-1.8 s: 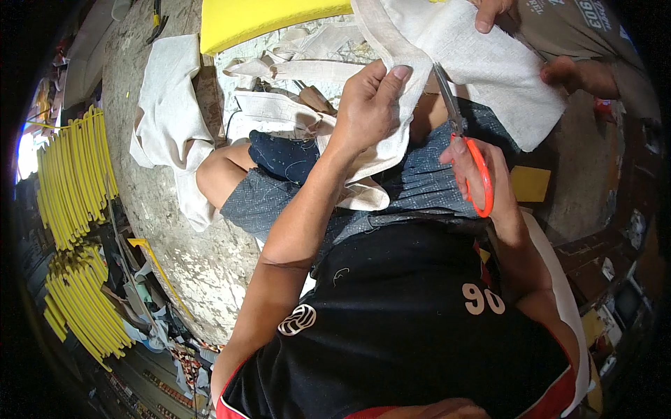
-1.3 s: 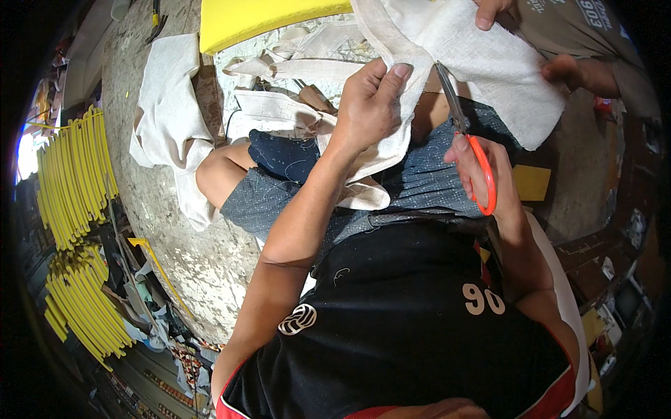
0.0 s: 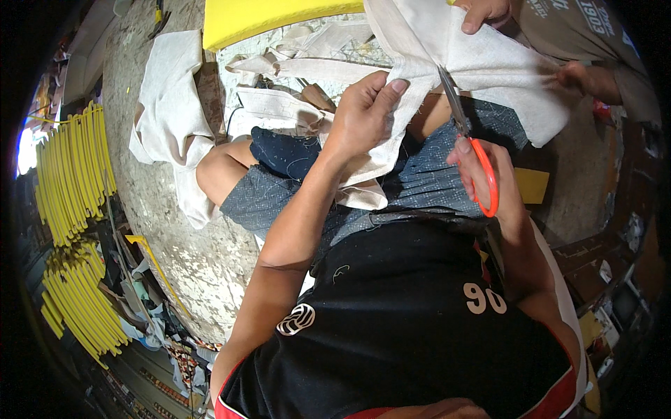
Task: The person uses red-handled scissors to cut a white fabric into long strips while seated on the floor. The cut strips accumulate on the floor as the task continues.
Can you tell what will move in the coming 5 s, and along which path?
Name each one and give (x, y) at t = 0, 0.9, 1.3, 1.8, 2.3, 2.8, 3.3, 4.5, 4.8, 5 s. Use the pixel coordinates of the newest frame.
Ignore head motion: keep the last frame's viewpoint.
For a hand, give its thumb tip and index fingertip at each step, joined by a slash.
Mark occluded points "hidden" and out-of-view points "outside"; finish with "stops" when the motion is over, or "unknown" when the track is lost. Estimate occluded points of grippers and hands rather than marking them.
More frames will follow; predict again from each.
red-handled scissors: (468, 138) (471, 142) (470, 137) (466, 137) (469, 137) (466, 134) (474, 126) (488, 153) stops
white fabric piece: (440, 57) (447, 60) (446, 59) (447, 57) (448, 57) (446, 53) (477, 78) (480, 61) stops
left hand: (402, 82)/(399, 104) (409, 82)/(411, 100) (407, 83)/(410, 102) (403, 85)/(402, 106) (402, 86)/(400, 108) (393, 82)/(391, 106) (437, 108)/(440, 127) (449, 51)/(448, 63) (441, 44)/(447, 55) (441, 40)/(446, 51)
right hand: (459, 136)/(456, 165) (461, 141)/(459, 168) (457, 141)/(457, 162) (456, 140)/(452, 162) (461, 134)/(455, 163) (455, 137)/(452, 162) (444, 128)/(448, 127) (486, 156)/(470, 175) (487, 162)/(474, 183) (486, 157)/(471, 179)

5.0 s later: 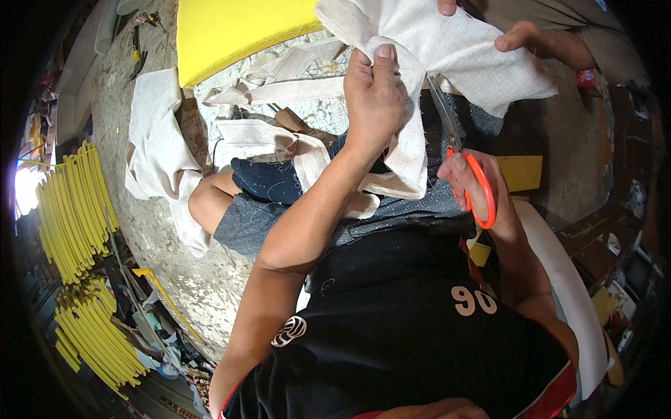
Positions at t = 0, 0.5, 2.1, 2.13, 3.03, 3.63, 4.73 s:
red-handled scissors: (459, 152) (460, 149) (451, 132) (451, 132) (451, 125) (451, 129) (451, 124)
white fabric piece: (427, 59) (427, 59) (420, 54) stops
left hand: (388, 46)/(397, 56) (388, 43)/(397, 53) (387, 51)/(396, 51) (386, 51)/(395, 52) (380, 59)/(382, 81) (383, 70)/(387, 91) (387, 70)/(393, 87)
right hand: (454, 154)/(446, 179) (455, 150)/(449, 176) (445, 136)/(441, 159) (445, 136)/(441, 159) (444, 125)/(443, 155) (443, 130)/(447, 158) (440, 125)/(439, 152)

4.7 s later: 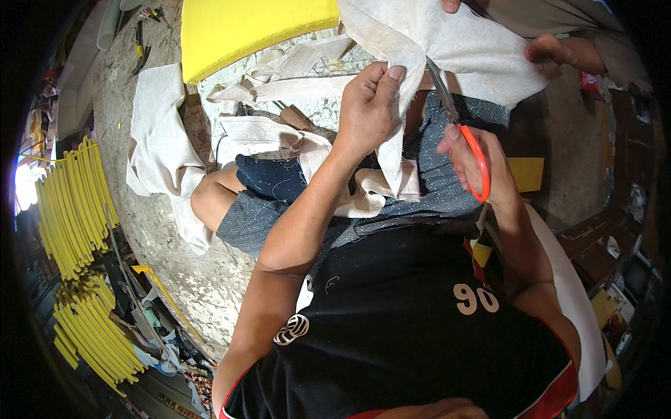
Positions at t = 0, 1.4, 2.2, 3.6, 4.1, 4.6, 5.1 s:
red-handled scissors: (458, 126) (449, 116) (449, 117) (466, 121) (463, 132) (476, 147) (473, 136)
white fabric piece: (431, 51) (423, 44) (423, 45) (457, 58) (462, 53) (458, 55) (453, 54)
left hand: (397, 71)/(402, 87) (382, 78)/(389, 94) (381, 77)/(390, 94) (425, 62)/(444, 82) (438, 50)/(440, 74) (415, 53)/(421, 74) (412, 53)/(418, 73)
right hand: (449, 127)/(445, 154) (443, 112)/(438, 146) (441, 114)/(438, 149) (432, 129)/(435, 120) (441, 144)/(447, 141) (473, 147)/(460, 171) (467, 134)/(460, 163)

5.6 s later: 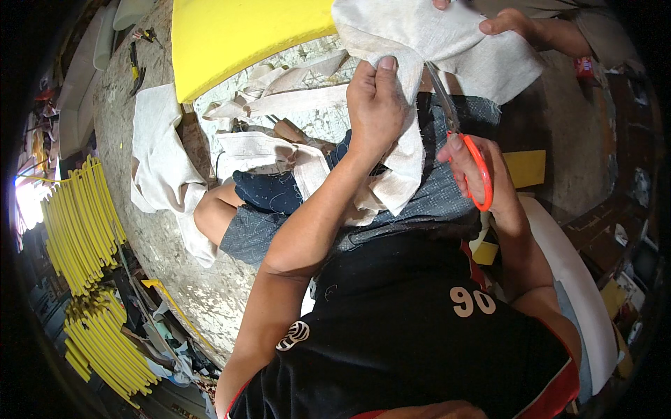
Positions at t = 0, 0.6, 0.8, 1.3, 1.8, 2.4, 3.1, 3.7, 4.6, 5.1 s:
left hand: (389, 59)/(398, 78) (388, 60)/(397, 79) (389, 60)/(397, 79) (383, 69)/(385, 91) (388, 70)/(388, 92) (380, 77)/(386, 91) (389, 83)/(396, 95) stops
right hand: (452, 134)/(448, 164) (449, 131)/(447, 161) (448, 129)/(446, 159) (447, 127)/(446, 158) (446, 125)/(448, 156) (446, 123)/(448, 152) (459, 135)/(460, 166) (455, 124)/(457, 156) (452, 119)/(453, 152) (449, 118)/(452, 150)

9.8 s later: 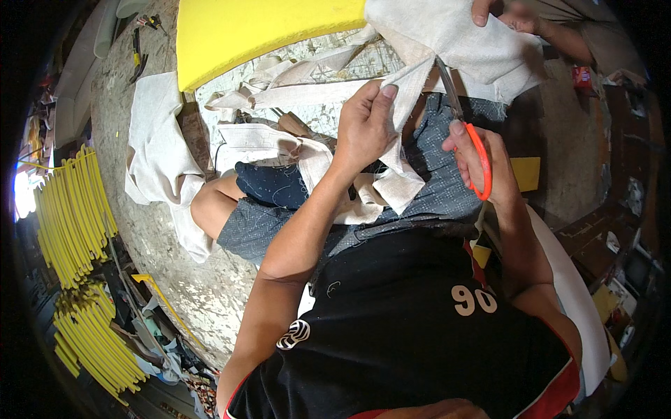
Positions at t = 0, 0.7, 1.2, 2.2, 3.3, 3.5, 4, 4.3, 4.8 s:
red-handled scissors: (463, 124) (470, 130) (477, 132) (477, 127) (475, 120) stops
white fabric piece: (439, 49) (450, 54) (458, 56) (456, 52) (454, 49) stops
left hand: (392, 88)/(398, 102) (401, 93)/(408, 103) (412, 94)/(415, 102) (407, 90)/(411, 102) (401, 92)/(405, 105) (400, 93)/(403, 107) (401, 94)/(403, 111) (399, 97)/(401, 112) (395, 95)/(400, 107)
right hand: (455, 120)/(452, 151) (461, 128)/(457, 157) (469, 130)/(465, 160) (469, 123)/(463, 154) (466, 117)/(462, 147) (465, 115)/(463, 146) (466, 114)/(462, 145) (468, 117)/(466, 147) (470, 109)/(464, 141)

